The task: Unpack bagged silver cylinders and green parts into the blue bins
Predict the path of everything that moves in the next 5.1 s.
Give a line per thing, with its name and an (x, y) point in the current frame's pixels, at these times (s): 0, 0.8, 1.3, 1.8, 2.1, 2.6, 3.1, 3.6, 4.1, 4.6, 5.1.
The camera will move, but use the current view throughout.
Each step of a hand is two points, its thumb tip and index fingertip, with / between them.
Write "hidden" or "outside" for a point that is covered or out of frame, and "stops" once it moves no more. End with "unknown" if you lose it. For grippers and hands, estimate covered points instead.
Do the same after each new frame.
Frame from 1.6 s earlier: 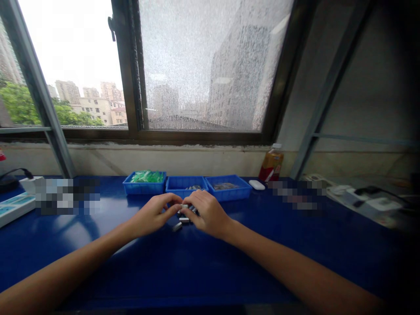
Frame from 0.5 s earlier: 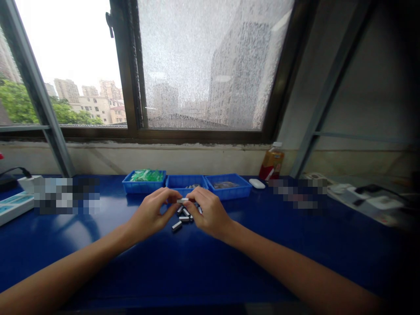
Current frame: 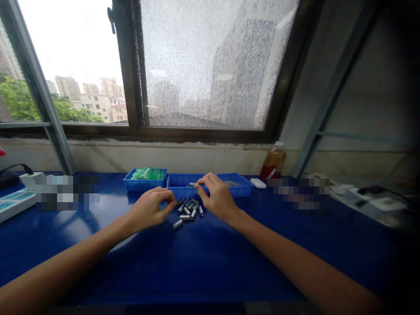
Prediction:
small silver cylinder: (178, 224) (177, 224) (181, 199) (182, 204) (184, 206) (183, 208) (182, 206) (183, 205) (183, 202) (195, 183) hidden
left hand: (175, 202)/(174, 206) (179, 223)/(175, 223) (185, 201)/(186, 197) (180, 202)/(181, 204) (181, 205)/(181, 208) (178, 207)/(180, 211) (179, 211)/(184, 207) (179, 202)/(181, 208) (179, 202)/(181, 204) (182, 216)/(188, 207) (179, 218)/(180, 216)
right hand: (197, 186)/(197, 186) (183, 212)/(183, 206) (181, 211)/(186, 207) (186, 208)/(186, 207) (186, 210)/(189, 211) (184, 213)/(187, 213) (184, 209)/(188, 212) (184, 209)/(186, 207) (183, 207)/(184, 201) (197, 184)/(199, 187) (194, 191)/(196, 188)

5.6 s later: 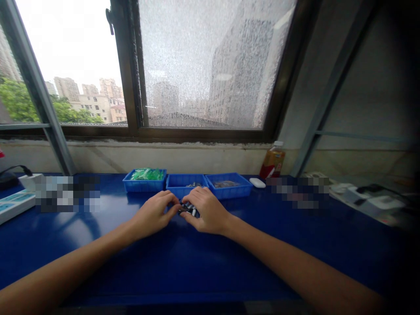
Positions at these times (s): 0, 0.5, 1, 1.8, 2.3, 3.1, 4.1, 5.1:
small silver cylinder: (180, 208) (184, 201) (183, 199) (182, 205) stops
left hand: (179, 206)/(179, 209) (181, 207)/(186, 201) (178, 200)/(180, 201) (180, 203)/(177, 213) (179, 198)/(176, 210) (179, 202)/(176, 213) (179, 207)/(183, 210) (181, 203)/(175, 216)
right hand: (183, 214)/(184, 205) (183, 201)/(186, 208) (182, 203)/(189, 207) (183, 209)/(188, 214) (182, 211)/(187, 209) (184, 205)/(187, 209) (185, 204)/(191, 217) (184, 210)/(186, 209)

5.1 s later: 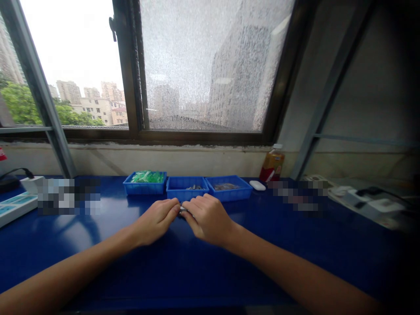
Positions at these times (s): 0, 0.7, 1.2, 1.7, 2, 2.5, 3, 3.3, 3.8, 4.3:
small silver cylinder: (182, 208) (201, 184) hidden hidden hidden hidden hidden hidden hidden hidden
small silver cylinder: hidden (176, 205) (175, 208) (179, 206) (183, 208) (182, 203) (184, 204) (183, 202) (199, 179) hidden
left hand: (181, 206)/(176, 218) (174, 202)/(175, 203) (174, 208)/(169, 210) (180, 206)/(176, 213) (181, 206)/(177, 215) (181, 206)/(180, 210) (182, 211)/(182, 206) (179, 204)/(179, 208) (184, 223)/(189, 209) (180, 217)/(182, 216)
right hand: (184, 213)/(186, 212) (202, 186)/(204, 186) (192, 198)/(193, 190) (190, 207)/(187, 192) (184, 213)/(183, 208) (183, 211)/(185, 199) (187, 203)/(190, 208) (184, 211)/(183, 193) (200, 179)/(203, 181) (186, 210)/(187, 203)

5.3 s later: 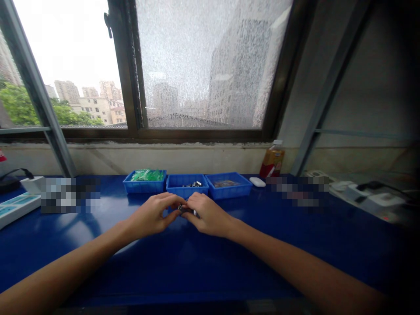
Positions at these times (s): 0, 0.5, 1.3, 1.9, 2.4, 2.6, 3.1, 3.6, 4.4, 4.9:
small silver cylinder: hidden hidden hidden (178, 209) (185, 204) (184, 205) (182, 201) (183, 202) (190, 182) (200, 182)
left hand: (178, 211)/(186, 206) (180, 201)/(180, 210) (179, 201)/(179, 212) (175, 210)/(182, 206) (181, 205)/(186, 200) (180, 205)/(187, 202) (179, 205)/(185, 198) (177, 200)/(178, 208) (185, 209)/(188, 197) (210, 217)/(204, 206)
right hand: (183, 215)/(185, 214) (184, 207)/(185, 204) (185, 202)/(184, 201) (195, 191)/(195, 187) (186, 208)/(189, 205) (186, 208)/(188, 207) (185, 202)/(189, 210) (185, 205)/(183, 202) (192, 185)/(193, 183) (203, 182)/(205, 180)

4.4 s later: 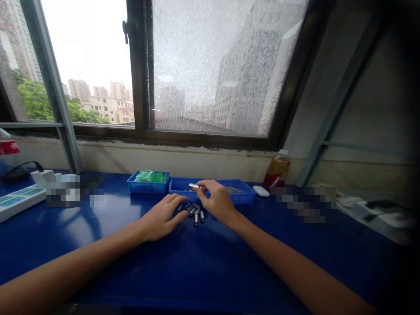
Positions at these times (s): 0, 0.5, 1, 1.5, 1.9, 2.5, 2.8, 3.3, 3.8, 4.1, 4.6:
small silver cylinder: (194, 186) (204, 187) hidden hidden hidden hidden hidden hidden hidden hidden hidden
small silver cylinder: hidden hidden hidden (181, 232) (181, 232) (187, 202) (185, 202) (186, 203) (196, 182) hidden hidden
left hand: (188, 213)/(192, 201) (212, 223)/(206, 211) (194, 237)/(191, 222) (183, 206)/(169, 206) (180, 197)/(172, 208) (185, 207)/(188, 204) (184, 202)/(178, 213) (185, 207)/(185, 208) (187, 213)/(185, 206) (173, 205)/(176, 203) (164, 217)/(165, 217)
right hand: (196, 189)/(196, 187) (207, 187)/(208, 186) (190, 210)/(191, 210) (187, 216)/(189, 213) (181, 242)/(182, 230) (190, 203)/(184, 208) (187, 214)/(186, 206) (190, 205)/(188, 208) (200, 188)/(199, 183) (209, 190)/(208, 191) (191, 208)/(191, 208)

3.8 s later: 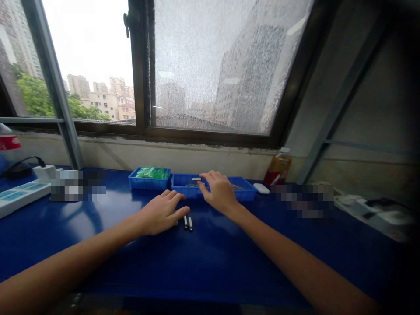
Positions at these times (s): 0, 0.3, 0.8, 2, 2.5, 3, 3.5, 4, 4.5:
small silver cylinder: (169, 215) (169, 215) (170, 213) (188, 199) hidden hidden hidden hidden hidden
small silver cylinder: (173, 224) (173, 224) (173, 224) (173, 224) (171, 223) (182, 207) (184, 200) (200, 186) hidden
small silver cylinder: (178, 216) (178, 216) (178, 216) (178, 216) (178, 216) (178, 216) (178, 216) (179, 215) (185, 210)
left hand: (188, 209)/(186, 203) (174, 202)/(177, 200) (165, 213)/(166, 213) (185, 202)/(184, 208) (171, 225)/(169, 218) (180, 205)/(177, 209) (181, 197)/(180, 201) (184, 215)/(187, 212) (183, 213)/(184, 208)
right hand: (200, 185)/(200, 180) (210, 187)/(208, 188) (192, 205)/(192, 205) (190, 201)/(190, 200) (188, 208)/(188, 201) (186, 210)/(186, 208) (185, 209)/(185, 200) (199, 190)/(199, 188) (192, 211)/(191, 211)

